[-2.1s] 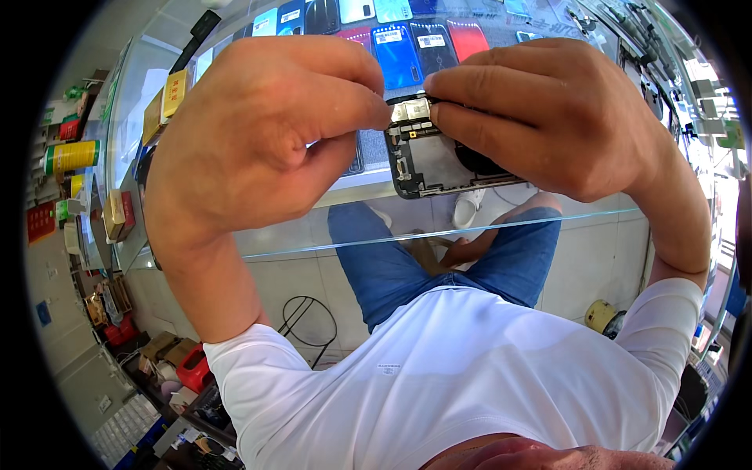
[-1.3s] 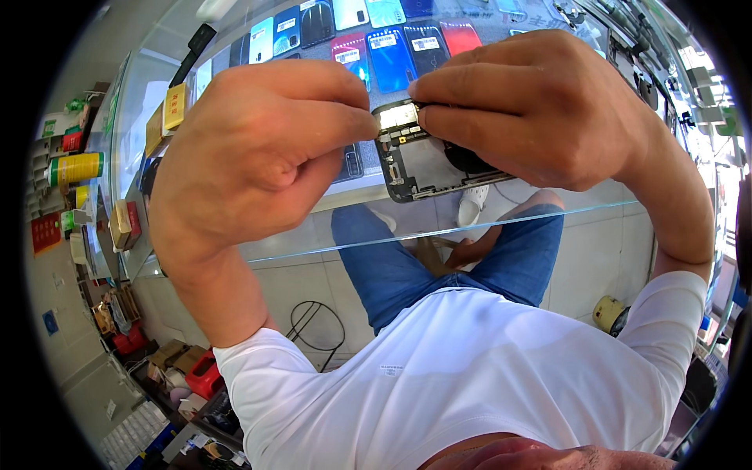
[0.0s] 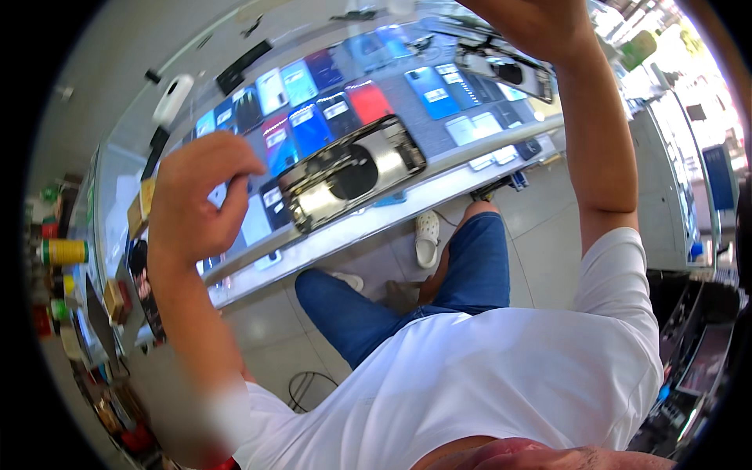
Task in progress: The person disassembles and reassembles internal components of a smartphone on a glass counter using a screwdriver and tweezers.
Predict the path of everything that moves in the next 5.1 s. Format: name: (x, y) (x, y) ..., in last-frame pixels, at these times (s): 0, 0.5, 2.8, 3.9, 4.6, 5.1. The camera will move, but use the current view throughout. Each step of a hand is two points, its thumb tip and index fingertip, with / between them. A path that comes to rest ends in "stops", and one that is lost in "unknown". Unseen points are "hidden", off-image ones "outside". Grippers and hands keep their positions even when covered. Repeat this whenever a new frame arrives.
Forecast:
metal tweezers: hidden hidden hidden hidden (343, 42) (250, 105)
left hand: (236, 180)/(253, 169) (241, 167)/(255, 159) (253, 174)/(259, 168) (297, 234)/(313, 130) (290, 186)/(282, 115) (262, 143)/(271, 118)
right hand: outside (546, 78)/(535, 68) (518, 9)/(509, 4) (542, 16)/(513, 2) outside/(347, 2) outside/(266, 30)

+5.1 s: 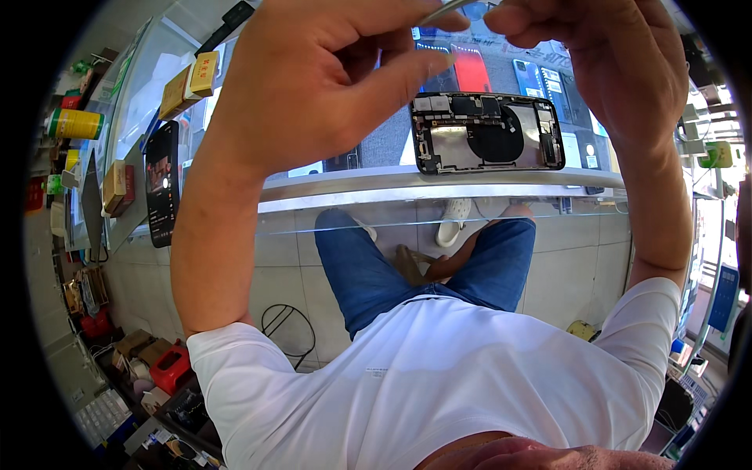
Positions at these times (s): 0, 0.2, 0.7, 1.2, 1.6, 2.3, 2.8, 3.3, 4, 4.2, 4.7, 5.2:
metal tweezers: (452, 8) (440, 6) (532, 102) (520, 120) (519, 122) (511, 93) (510, 88) (522, 91) (513, 103) stops
left hand: (435, 58)/(450, 36) (420, 44)/(432, 14) (382, 30)/(404, 27) (402, 58)/(418, 59) (400, 73)/(416, 70) (358, 99)/(403, 98) (348, 111)/(406, 106) (353, 117)/(402, 103) (352, 106)/(406, 102) (351, 105)/(402, 102) (345, 103)/(397, 99) (354, 105)/(397, 99)
right hand: outside outside (515, 115)/(487, 96) (495, 128)/(470, 113) (492, 127)/(467, 112) (483, 107)/(461, 93) (476, 106)/(458, 93) (482, 116)/(464, 92) (475, 116)/(461, 101) (473, 116)/(459, 101) (475, 123)/(456, 100) (478, 122)/(456, 98)

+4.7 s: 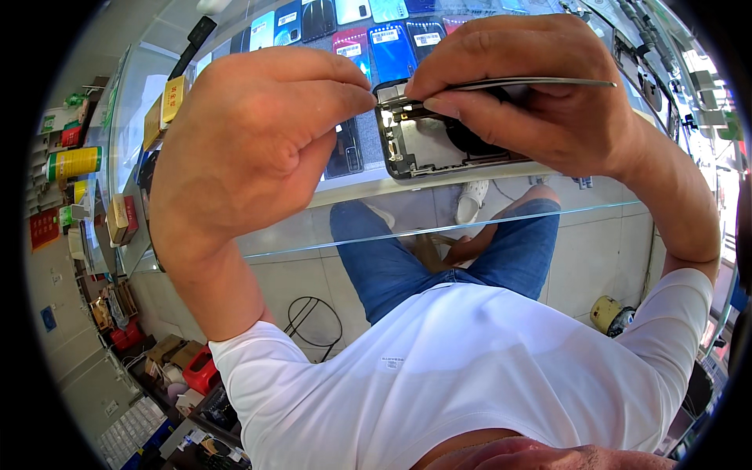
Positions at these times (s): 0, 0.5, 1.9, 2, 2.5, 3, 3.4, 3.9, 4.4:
metal tweezers: (498, 82) (498, 79) (676, 74) (699, 115) (704, 99) hidden hidden hidden hidden
gray precision screwdriver: hidden hidden hidden (622, 14) (622, 14) (622, 14) (622, 14) (623, 5) (641, 7)
left hand: (308, 109)/(365, 94) (319, 109)/(365, 94) (319, 111)/(353, 103) (310, 112)/(349, 104) (309, 104)/(353, 95) (322, 107)/(365, 100) (317, 105)/(359, 102) (320, 106)/(360, 101) (334, 105)/(368, 102)
right hand: (457, 112)/(427, 87) (460, 111)/(428, 84) (686, 120)/(673, 83) (707, 161)/(697, 109) (708, 123)/(705, 92) (704, 100)/(698, 84) (658, 23)/(654, 20) (630, 17)/(632, 11) (649, 3)/outside

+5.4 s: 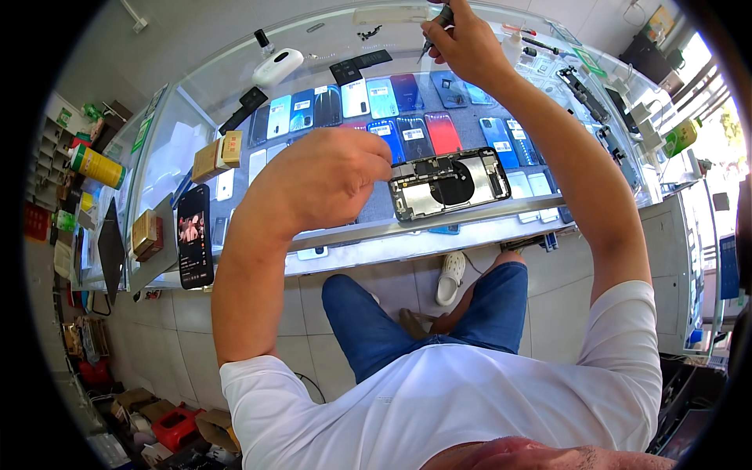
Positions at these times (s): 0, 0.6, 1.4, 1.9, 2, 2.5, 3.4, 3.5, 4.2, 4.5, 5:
gray precision screwdriver: (436, 28) (438, 29) (437, 122) (431, 124) (434, 123) (433, 124) (434, 126) (434, 126) (455, 118) (445, 111) (440, 116)
left hand: (358, 178)/(380, 178) (358, 183)/(374, 180) (387, 185)/(377, 179) (385, 178)/(374, 177) (385, 177)/(374, 177) (384, 177)/(376, 176) (386, 179)/(381, 173) (386, 178)/(381, 174) (367, 182)/(379, 175) (363, 184)/(377, 177) (371, 182)/(384, 177)
right hand: (427, 24)/(434, 5) (429, 26)/(435, 10) (444, 112)/(441, 85) (441, 109)/(440, 84) (441, 109)/(441, 85) (442, 110)/(442, 86) (436, 114)/(445, 95) (437, 114)/(446, 95) (441, 126)/(443, 64) (420, 124)/(430, 50) (414, 136)/(416, 67)

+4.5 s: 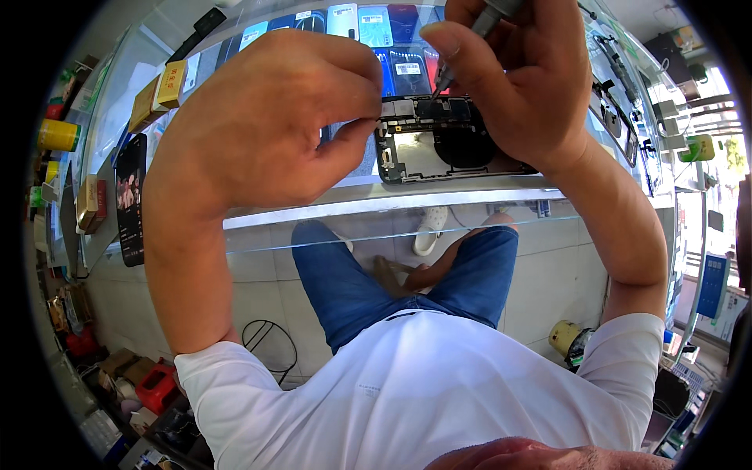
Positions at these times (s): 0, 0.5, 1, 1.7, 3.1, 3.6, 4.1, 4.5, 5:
gray precision screwdriver: (476, 33) (468, 37) (466, 41) (471, 55) (442, 52) (446, 52) (439, 53) (444, 53) (445, 38)
left hand: (337, 124)/(359, 114) (350, 121)/(371, 114) (350, 120)/(373, 112) (359, 117)/(372, 110) (361, 123)/(362, 115) (368, 115)/(375, 108) (362, 117)/(373, 109) (360, 118)/(373, 110) (351, 124)/(362, 118)
right hand: (436, 43)/outside (424, 59)/outside (424, 62)/outside (442, 73)/outside (442, 58)/outside (444, 49)/outside (428, 52)/outside (445, 59)/outside (439, 91)/outside

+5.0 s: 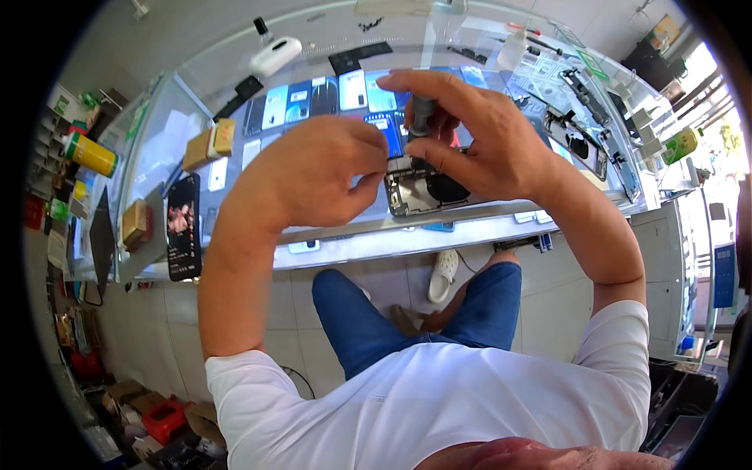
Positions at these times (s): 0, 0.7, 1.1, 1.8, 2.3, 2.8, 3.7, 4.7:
gray precision screwdriver: (421, 117) (437, 83) (424, 77) (509, 36) (534, 24) (513, 28) (504, 33) (448, 38)
left hand: (366, 180)/(373, 176) (368, 177)/(374, 171) (391, 126)/(385, 116) (366, 92)/(363, 90) (429, 46)/(423, 42) (414, 36)/(411, 33) (407, 51)/(397, 49) (379, 62)/(371, 66)
right hand: (422, 153)/(386, 87) (418, 93)/(418, 55) (404, 76)/(418, 53) (505, 21)/(510, 12) (563, 3)/outside (525, 11)/(516, 7) (523, 16)/(513, 7) (446, 32)/(448, 28)

